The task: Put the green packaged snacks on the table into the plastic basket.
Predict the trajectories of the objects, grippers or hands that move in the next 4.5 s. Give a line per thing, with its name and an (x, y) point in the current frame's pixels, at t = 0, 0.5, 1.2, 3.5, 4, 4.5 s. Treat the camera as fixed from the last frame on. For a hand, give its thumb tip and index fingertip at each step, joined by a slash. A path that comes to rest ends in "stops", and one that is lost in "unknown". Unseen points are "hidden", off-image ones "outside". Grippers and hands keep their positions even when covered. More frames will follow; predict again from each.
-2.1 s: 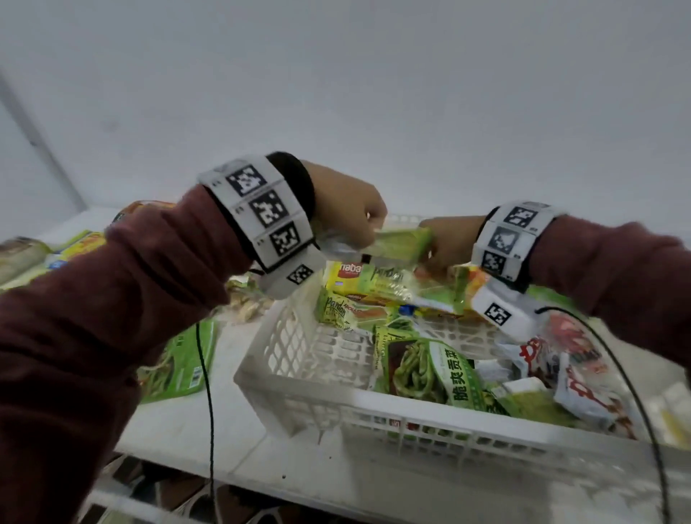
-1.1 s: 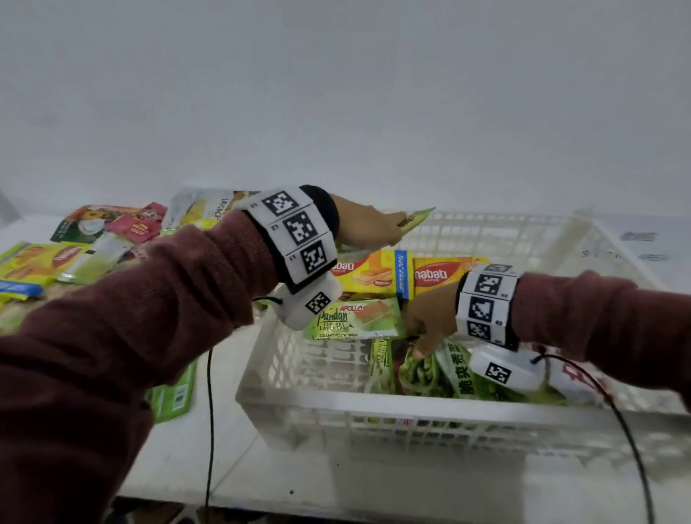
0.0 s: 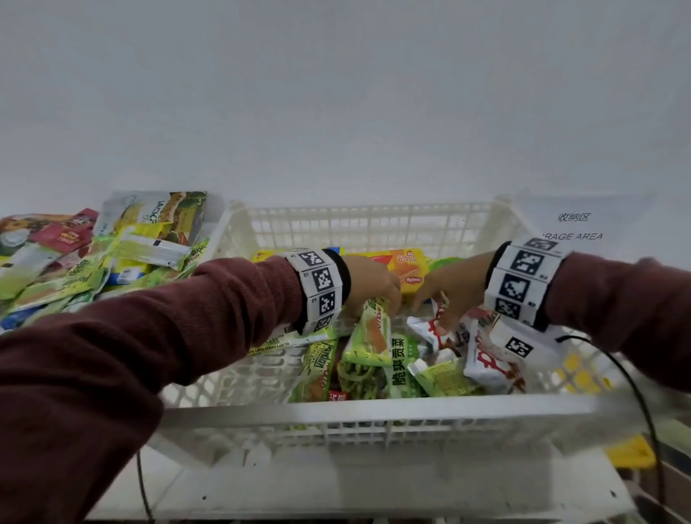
green vegetable snack pouch: (380, 370) (380, 370) (380, 370) (380, 370) (363, 364) (367, 344)
green Pandan cake packet: (370, 333) (401, 321) (400, 317) (365, 329) stops
red and white Popo packet: (437, 328) (450, 324) (447, 323) (452, 258) stops
red and white Popo packet: (492, 362) (492, 362) (492, 362) hidden (474, 290) (452, 312)
left hand: (360, 313)/(394, 310) (385, 340)/(386, 297) (385, 315)/(381, 311) (388, 344)/(404, 327) (382, 356)/(391, 327) (372, 315)/(379, 305)
right hand: (432, 329)/(405, 312) (444, 322)/(434, 309) (462, 316)/(435, 306) unknown

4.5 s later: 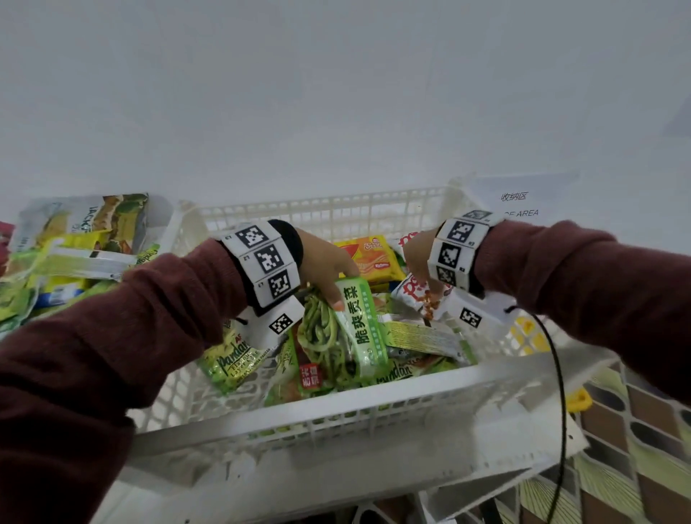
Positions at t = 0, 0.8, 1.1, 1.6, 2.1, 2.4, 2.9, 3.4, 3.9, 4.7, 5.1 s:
green vegetable snack pouch: (341, 335) (312, 262) (292, 238) (246, 227) (370, 216) (472, 309) (500, 332) (485, 341) (463, 354) stops
red and white Popo packet: (419, 294) (432, 263) stops
green Pandan cake packet: hidden (404, 367) (404, 367) (404, 367) (404, 367) (404, 367) (404, 367) (413, 360) (408, 335) (395, 253) (352, 287)
green Pandan cake packet: (421, 338) (391, 342) (391, 305) (323, 304) (323, 314) stops
green Pandan cake packet: hidden (360, 349) (360, 349) (360, 349) (360, 349) (364, 349) (370, 350) (376, 351) (362, 348) (381, 301) (265, 263)
left hand: (345, 306)/(350, 295) (322, 236)/(324, 225) (302, 209)/(299, 200) (265, 194)/(263, 191) (368, 185)/(375, 148) (457, 283)/(476, 257) (477, 303)/(473, 272) (354, 341)/(353, 318) (356, 353)/(352, 331) (359, 291)/(343, 288) (250, 259)/(254, 253)
right hand: (419, 263)/(410, 251) (407, 350)/(407, 323) (385, 281)/(369, 290) (330, 290)/(301, 275) (467, 222)/(434, 230) (516, 247)/(528, 226) (510, 249)/(513, 228) (380, 358)/(365, 332) (397, 334)/(378, 310) (381, 247)/(370, 231) (341, 290)/(319, 264)

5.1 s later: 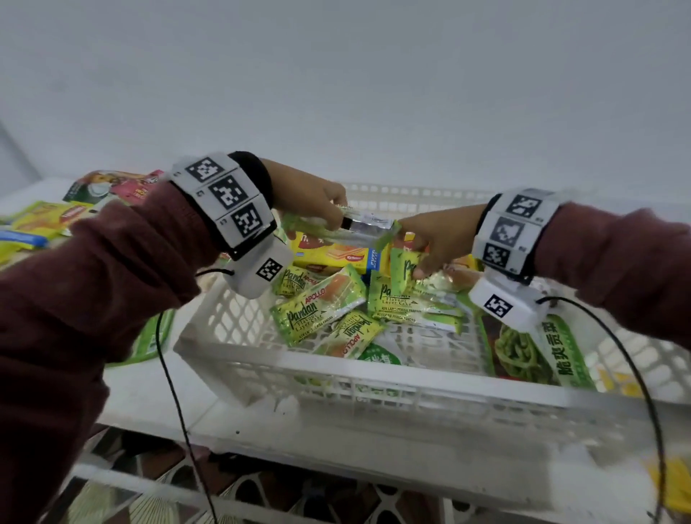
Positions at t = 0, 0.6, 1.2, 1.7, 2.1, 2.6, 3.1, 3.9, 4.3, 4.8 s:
green Pandan cake packet: (320, 305) (320, 305) (320, 305) (320, 305) (320, 305) (320, 305) (320, 305) (311, 320) (337, 320) (337, 320)
green Pandan cake packet: (423, 277) (398, 294) (407, 320) (414, 324) (421, 327) (421, 327) (404, 332) hidden hidden (418, 326)
green Pandan cake packet: (348, 227) (361, 192) (361, 194) (357, 190) (360, 189) (358, 190) (350, 208) (318, 183) (325, 188) (336, 239)
green Pandan cake packet: (348, 336) (348, 336) (348, 336) (348, 336) (348, 336) (348, 336) (348, 336) (348, 336) (358, 318) (376, 290)
white and green snack pouch: (380, 352) (380, 352) (380, 352) (360, 339) (339, 325) (429, 242) (430, 262) stops
left hand: (335, 228)/(339, 224) (348, 200)/(348, 194) (343, 200)/(345, 205) (342, 200)/(348, 200) (340, 198)/(344, 200) (350, 203)/(340, 196) (348, 222)/(352, 203) (333, 201)/(345, 175) (338, 206)/(350, 173) (348, 256)/(348, 257)
right hand: (412, 279)/(396, 250) (388, 292)/(360, 285) (420, 330)/(366, 307) (429, 379)/(381, 365) (365, 301)/(359, 307) (432, 241)/(443, 229) (398, 329)/(370, 310) (323, 304)/(316, 298) (308, 352)/(302, 342) (371, 290)/(341, 249)

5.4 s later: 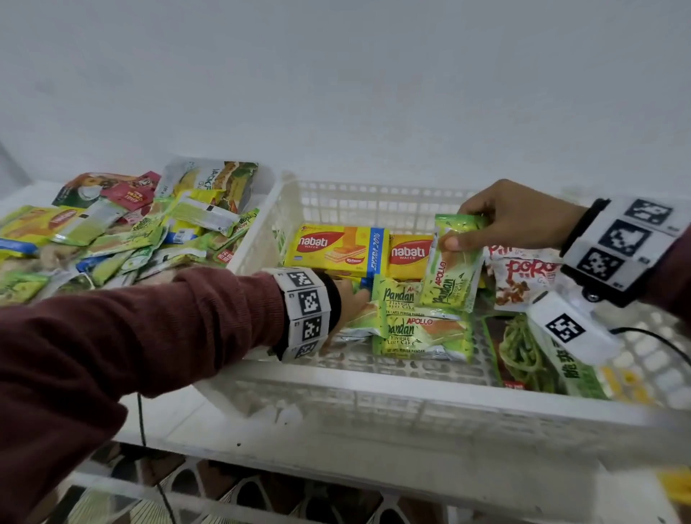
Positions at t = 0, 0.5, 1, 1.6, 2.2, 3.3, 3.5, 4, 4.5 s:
red and white Popo packet: (526, 279) (526, 279) (526, 279) (526, 279) (526, 279) (526, 279) (526, 279) (530, 291) (536, 291)
green Pandan cake packet: (453, 263) (424, 269) (323, 290) (313, 287) (335, 295) stops
white and green snack pouch: (436, 268) (436, 268) (436, 268) (436, 268) (446, 277) (558, 343) (563, 355) stops
left hand: (322, 346)/(352, 299) (324, 327)/(358, 274) (277, 225)/(271, 203) (275, 230)/(279, 194) (292, 198)/(285, 168) (542, 296)/(544, 294) (569, 324)/(547, 315) (527, 294)/(540, 261) (506, 173)/(502, 150)
right hand: (441, 244)/(450, 245) (439, 244)/(442, 232) (337, 286)/(342, 276) (325, 311)/(312, 313) (446, 257)/(405, 243) (606, 232)/(625, 210) (635, 277)/(654, 242) (622, 292)/(620, 257) (514, 144)/(497, 123)

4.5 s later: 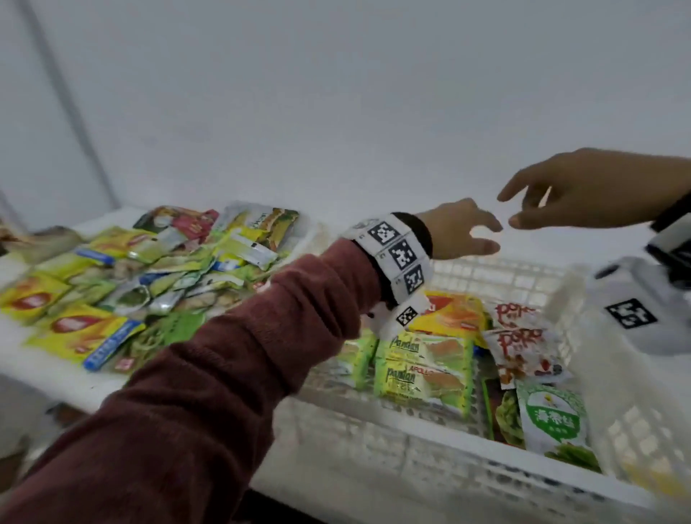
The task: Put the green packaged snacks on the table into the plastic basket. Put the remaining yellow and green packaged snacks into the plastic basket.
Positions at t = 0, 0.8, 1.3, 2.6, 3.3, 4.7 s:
yellow Nabati wafer pack: (84, 333) (84, 333) (103, 342) (113, 301) (134, 281) (325, 206)
white and green snack pouch: (130, 298) (130, 298) (127, 297) (125, 265) (128, 248) (259, 162)
bunch of small green snack packets: (186, 283) (186, 283) (173, 274) (207, 267) (227, 288) (413, 267)
left hand: (498, 244)/(501, 225) (87, 316)/(108, 285) (106, 337)/(145, 280) (120, 298)/(146, 261) (140, 280)/(154, 258) (338, 192)/(346, 200)
right hand: (498, 222)/(490, 204) (134, 280)/(147, 246) (159, 308)/(159, 253) (195, 276)/(183, 259) (204, 315)/(208, 272) (374, 283)/(372, 260)

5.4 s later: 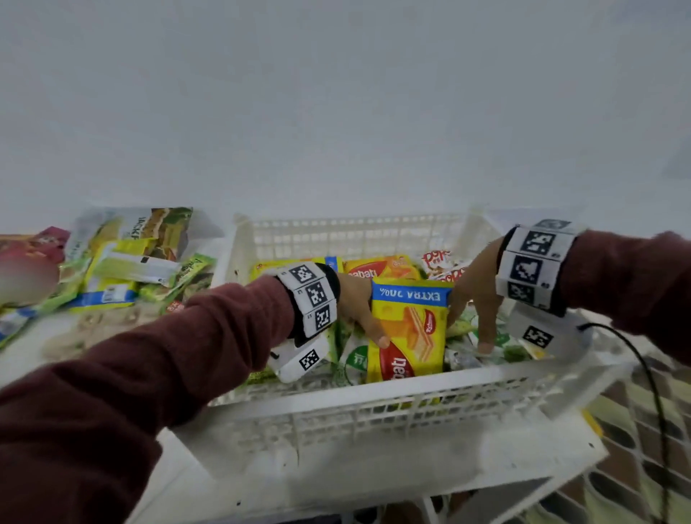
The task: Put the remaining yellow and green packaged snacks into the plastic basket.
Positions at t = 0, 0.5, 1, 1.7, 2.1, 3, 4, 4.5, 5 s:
yellow Nabati wafer pack: (408, 330) (386, 346) (371, 292) (315, 267) stops
white and green snack pouch: (354, 360) (347, 366) (347, 366) (364, 351) (365, 355) (534, 327) (504, 336) (498, 335) (498, 335)
bunch of small green snack packets: (470, 340) (436, 341) stops
left hand: (393, 353)/(393, 315) (309, 202)/(287, 202) (286, 211)/(284, 200) (377, 329)/(362, 306) (367, 342)/(373, 313) (511, 304)/(511, 307) (489, 351)/(497, 314) (518, 319)/(499, 291) (379, 328)/(361, 315)
right hand: (471, 343)/(443, 316) (370, 298)/(350, 269) (366, 262)/(355, 242) (339, 252)/(344, 234) (429, 218)/(426, 207) (513, 265)/(500, 240) (509, 267)/(496, 240) (508, 269)/(496, 242) (423, 307)/(420, 296)

